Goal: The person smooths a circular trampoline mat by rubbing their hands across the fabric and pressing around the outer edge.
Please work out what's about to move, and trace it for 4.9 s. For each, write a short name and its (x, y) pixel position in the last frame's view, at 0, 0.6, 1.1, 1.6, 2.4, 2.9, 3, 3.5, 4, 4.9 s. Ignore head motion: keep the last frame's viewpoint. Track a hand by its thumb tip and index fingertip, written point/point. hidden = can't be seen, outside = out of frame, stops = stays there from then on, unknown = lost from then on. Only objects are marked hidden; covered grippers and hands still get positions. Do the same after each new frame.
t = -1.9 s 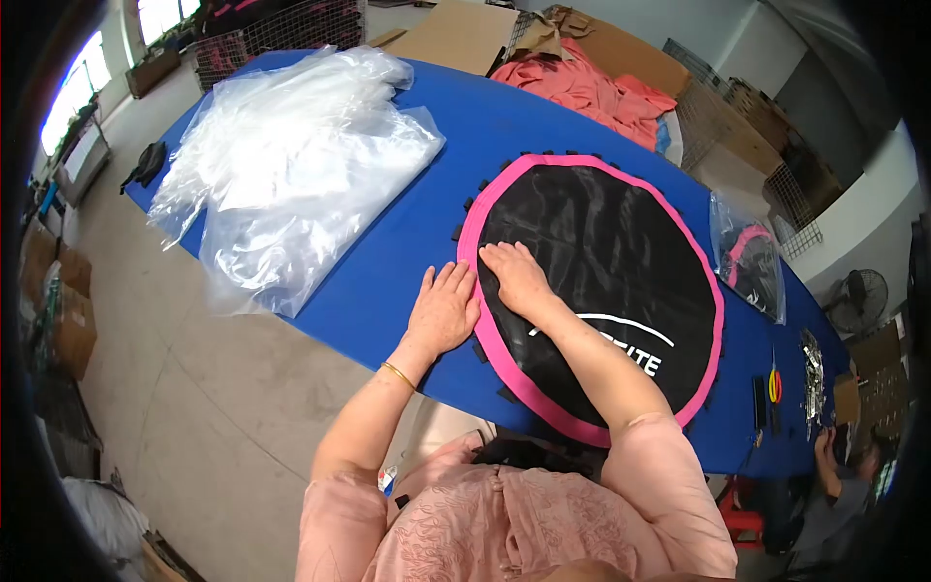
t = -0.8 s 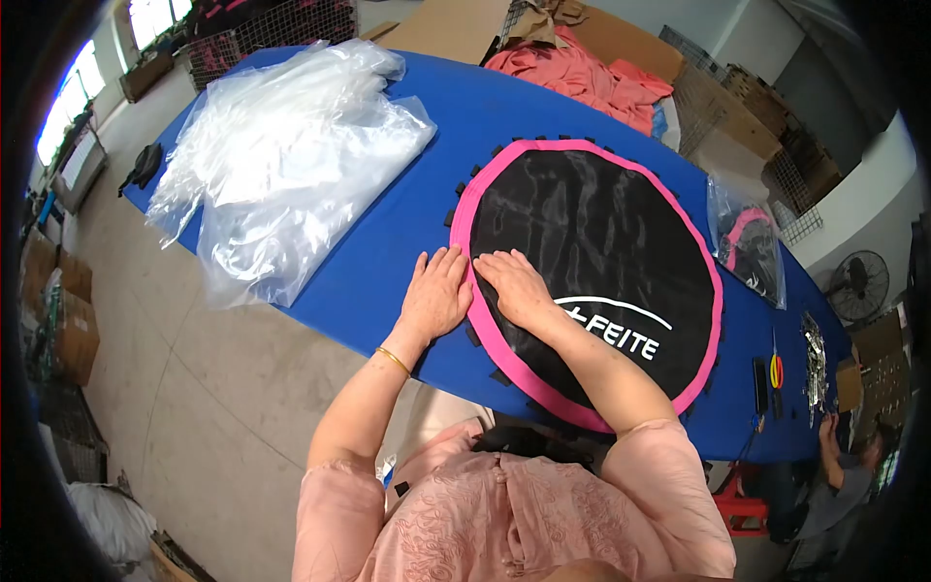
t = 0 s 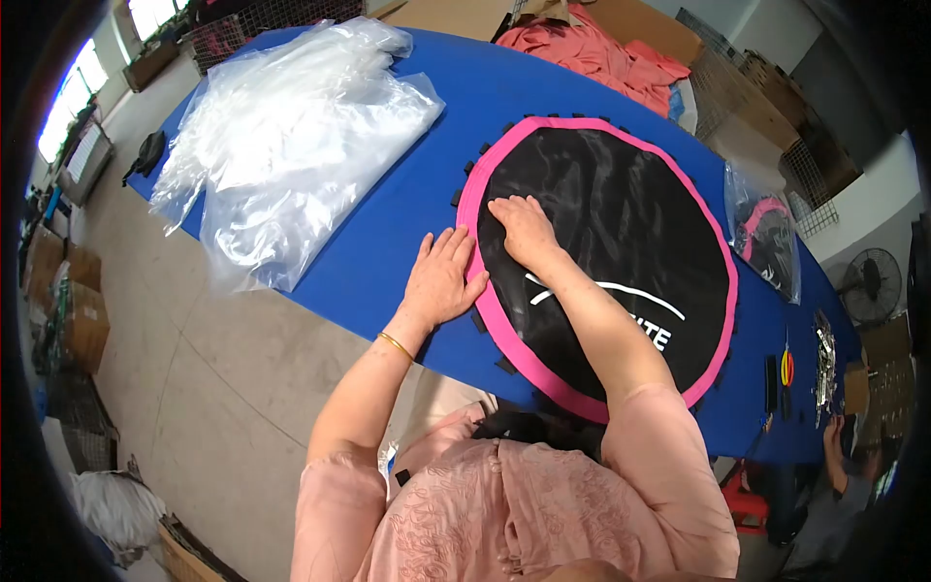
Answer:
right hand: (514, 224)/(493, 203) (552, 349)/(521, 328) (522, 288)/(492, 261) (514, 227)/(499, 204) (640, 256)/(634, 232) (534, 200)/(523, 182) (518, 196)/(508, 178) (501, 224)/(490, 203) (513, 213)/(502, 194) (495, 217)/(485, 198)

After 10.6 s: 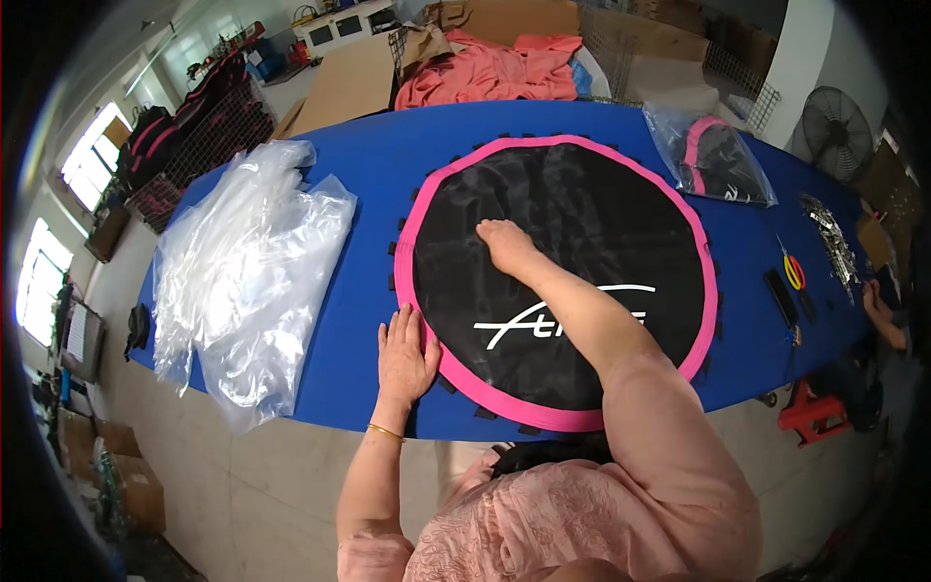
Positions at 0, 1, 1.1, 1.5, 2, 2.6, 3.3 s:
right hand: (492, 244)/(480, 232) (642, 248)/(636, 242) (665, 252)/(659, 245) (639, 249)/(633, 240) (453, 277)/(450, 271) (603, 258)/(598, 254) (567, 265)/(561, 261)

